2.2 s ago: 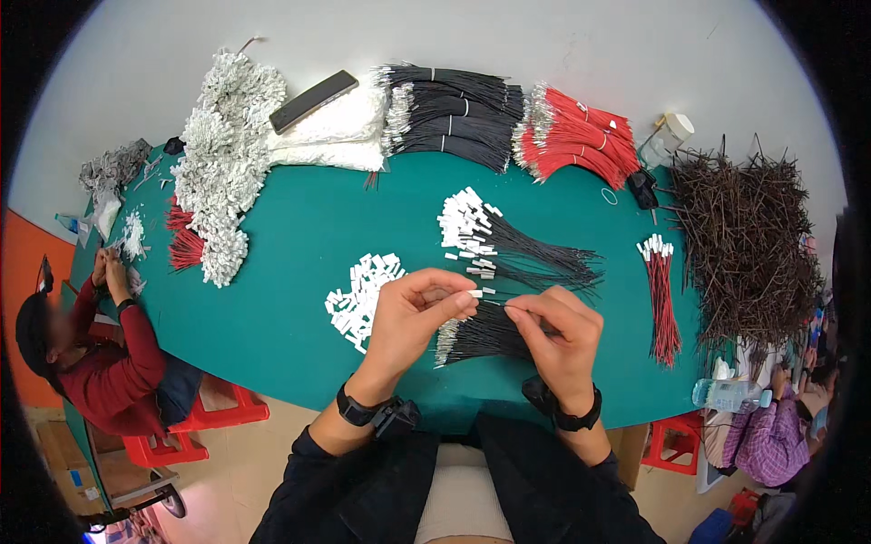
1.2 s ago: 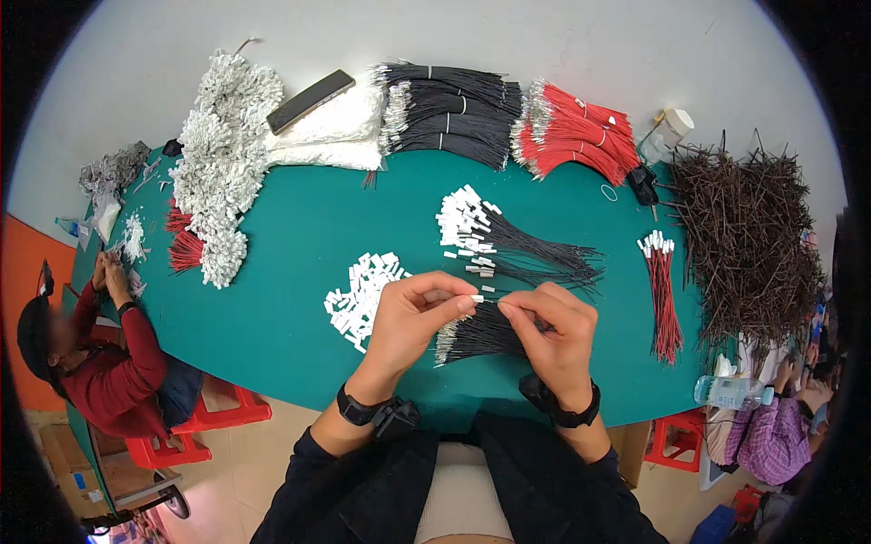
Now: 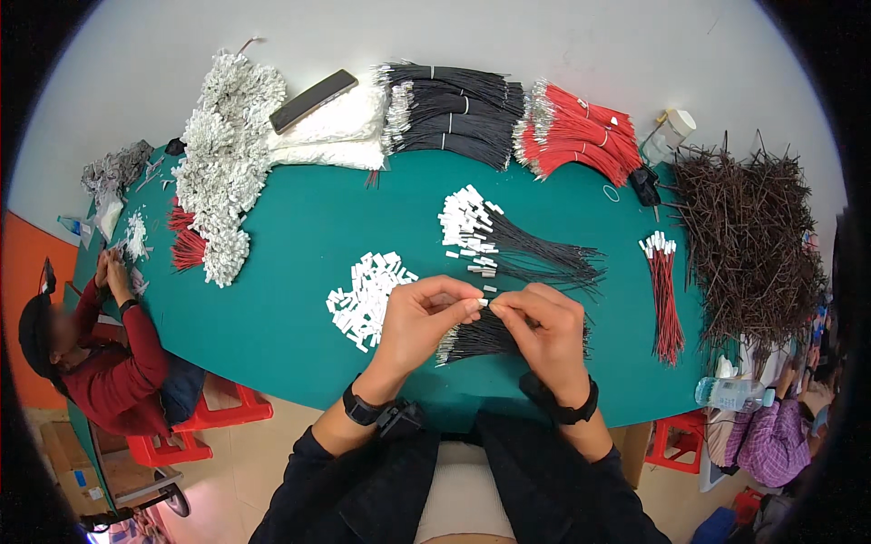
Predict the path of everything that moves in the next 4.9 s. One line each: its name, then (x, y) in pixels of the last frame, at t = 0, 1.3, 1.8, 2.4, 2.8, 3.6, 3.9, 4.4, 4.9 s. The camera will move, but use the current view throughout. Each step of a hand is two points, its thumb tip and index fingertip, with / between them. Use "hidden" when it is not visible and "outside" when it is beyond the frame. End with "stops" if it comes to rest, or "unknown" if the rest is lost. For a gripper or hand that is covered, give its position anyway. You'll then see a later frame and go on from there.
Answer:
white plastic connector housing: hidden (455, 282) (469, 287) (465, 282) (473, 288) (474, 296) (470, 293) stops
left hand: (473, 302)/(477, 292) (445, 279)/(453, 268) (459, 283)/(465, 274) (466, 290)/(471, 266) (463, 292)/(473, 278) (463, 292)/(473, 285) (461, 292)/(470, 287) (462, 300)/(464, 282) (459, 304)/(460, 286)

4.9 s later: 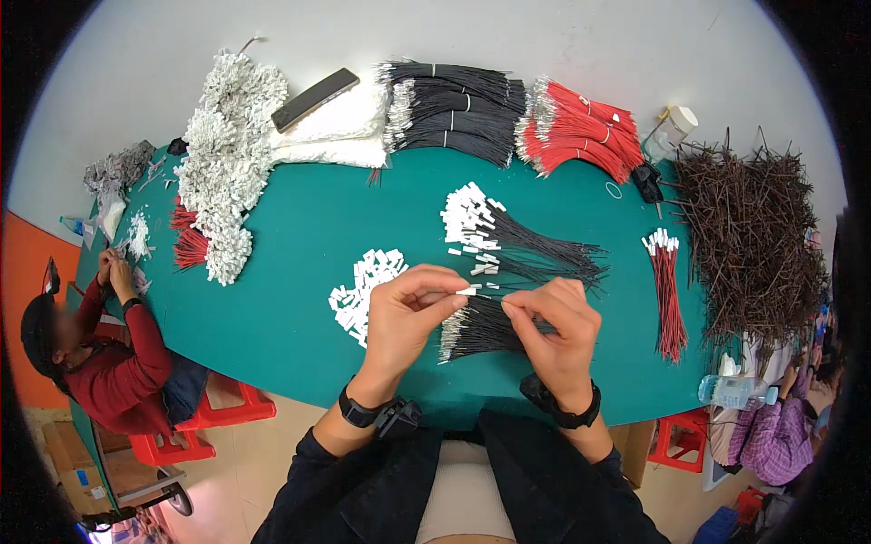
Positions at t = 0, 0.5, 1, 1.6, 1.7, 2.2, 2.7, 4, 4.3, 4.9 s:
white plastic connector housing: (467, 291) (469, 298) (469, 302) (473, 307) (474, 308) hidden hidden hidden hidden hidden
black wire with metal terminal: hidden hidden hidden hidden hidden hidden (486, 319) (499, 301) stops
left hand: (461, 301)/(462, 282) (466, 307)/(470, 287) (467, 308)/(472, 293) (469, 315)/(473, 301) (470, 315)/(474, 299) (448, 275)/(449, 253) (418, 311)/(419, 302) (461, 292)/(470, 278) stops
right hand: (507, 306)/(513, 301) (504, 307)/(509, 302) (500, 309)/(504, 306) (496, 312)/(499, 309) (496, 311)/(500, 309) (510, 271)/(516, 255) (493, 321)/(499, 319) (506, 304)/(511, 295) stops

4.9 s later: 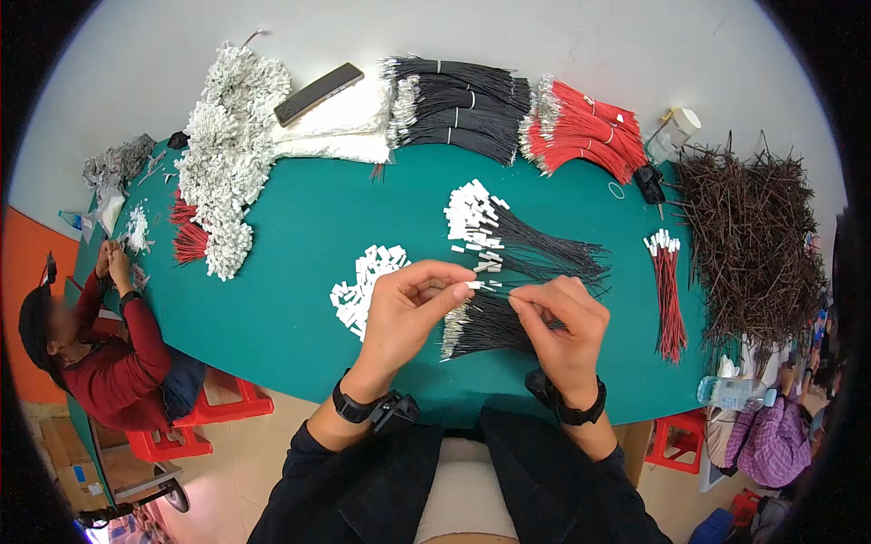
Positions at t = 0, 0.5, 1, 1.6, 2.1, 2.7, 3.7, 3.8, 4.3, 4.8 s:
black wire with metal terminal: hidden hidden hidden hidden (486, 314) (500, 294) (505, 295) (503, 295) (508, 295) (501, 294)
left hand: (465, 287)/(470, 273) (468, 293)/(471, 280) (474, 301)/(475, 292) (409, 275)/(411, 266) (411, 283)/(412, 276) (457, 278)/(466, 264) (460, 287)/(472, 274) (463, 288)/(476, 274) (454, 274)/(461, 270) (451, 267)/(457, 262)
right hand: (514, 300)/(520, 294) (508, 303)/(514, 295) (504, 308)/(509, 301) (502, 312)/(509, 300) (494, 317)/(498, 316) (509, 299)/(509, 291) (513, 296)/(519, 293) (512, 296)/(518, 293) (517, 298)/(521, 293) (511, 296)/(514, 292)

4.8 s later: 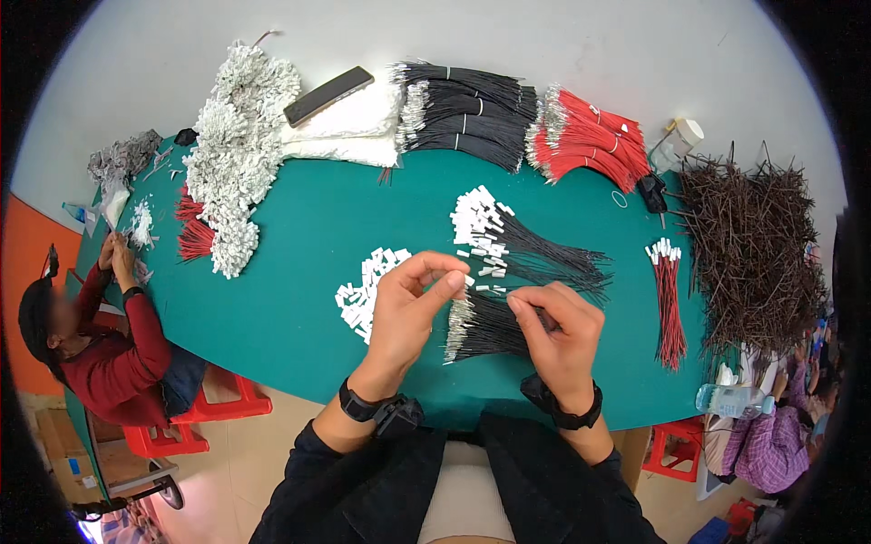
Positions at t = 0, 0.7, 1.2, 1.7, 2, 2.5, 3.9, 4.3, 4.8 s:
white plastic connector housing: (468, 280) (475, 283) (476, 290) (482, 298) (482, 299) (486, 304) hidden hidden hidden
white plastic connector housing: hidden hidden hidden hidden hidden hidden (464, 281) (479, 288) (480, 290)
left hand: (457, 271)/(463, 265) (462, 284)/(466, 270) (467, 293)/(470, 278) (472, 304)/(474, 291) (474, 303)/(476, 292) (475, 305)/(478, 296) (458, 277)/(466, 262) (466, 281)/(473, 270) (466, 285)/(469, 276)

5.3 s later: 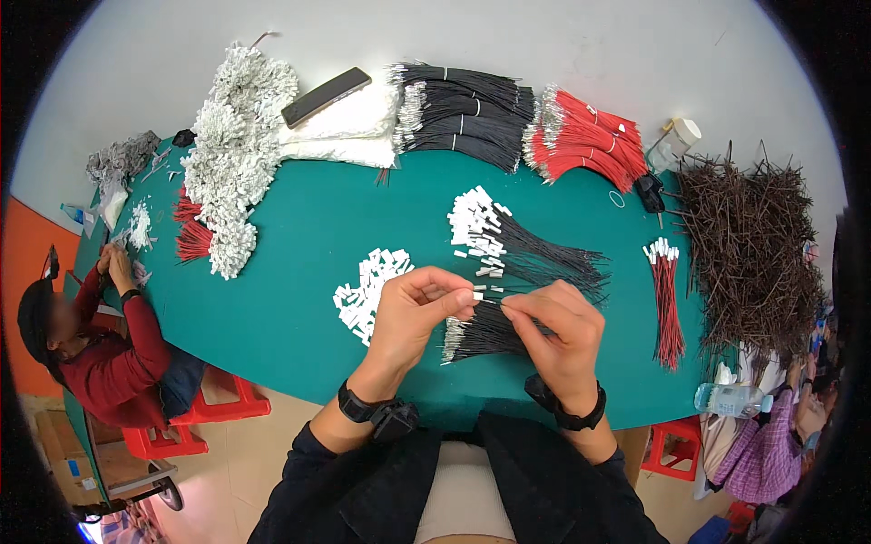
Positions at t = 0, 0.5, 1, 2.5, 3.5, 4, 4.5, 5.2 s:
black wire with metal terminal: hidden hidden hidden hidden (487, 321) (499, 301) stops
left hand: (466, 293)/(467, 284) (466, 293)/(465, 286) (472, 300)/(470, 295) (475, 301)/(475, 296) (431, 315)/(432, 310) (461, 288)/(466, 275) (469, 298)/(473, 283) (468, 298)/(473, 286)
right hand: (507, 310)/(514, 300) (509, 311)/(512, 301) (503, 314)/(506, 305) (504, 313)/(505, 304) (494, 322)/(500, 320) (508, 308)/(507, 304) (513, 308)/(515, 299) (513, 311)/(516, 301)

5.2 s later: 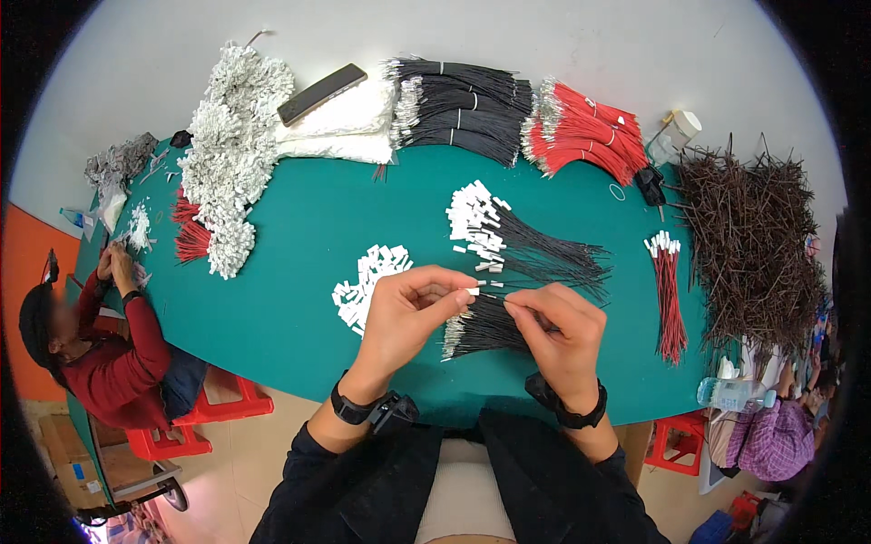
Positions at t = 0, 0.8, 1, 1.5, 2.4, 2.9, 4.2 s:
left hand: (467, 294)/(472, 281) (468, 296)/(473, 282) (468, 297)/(474, 283) (474, 302)/(477, 291) (468, 292)/(472, 280) (407, 267)/(405, 260) (401, 280)/(400, 270)
right hand: (513, 306)/(516, 296) (512, 308)/(515, 298) (512, 308)/(515, 299) (509, 308)/(509, 301) (503, 297)/(504, 287) (496, 320)/(503, 313) (501, 316)/(503, 312)

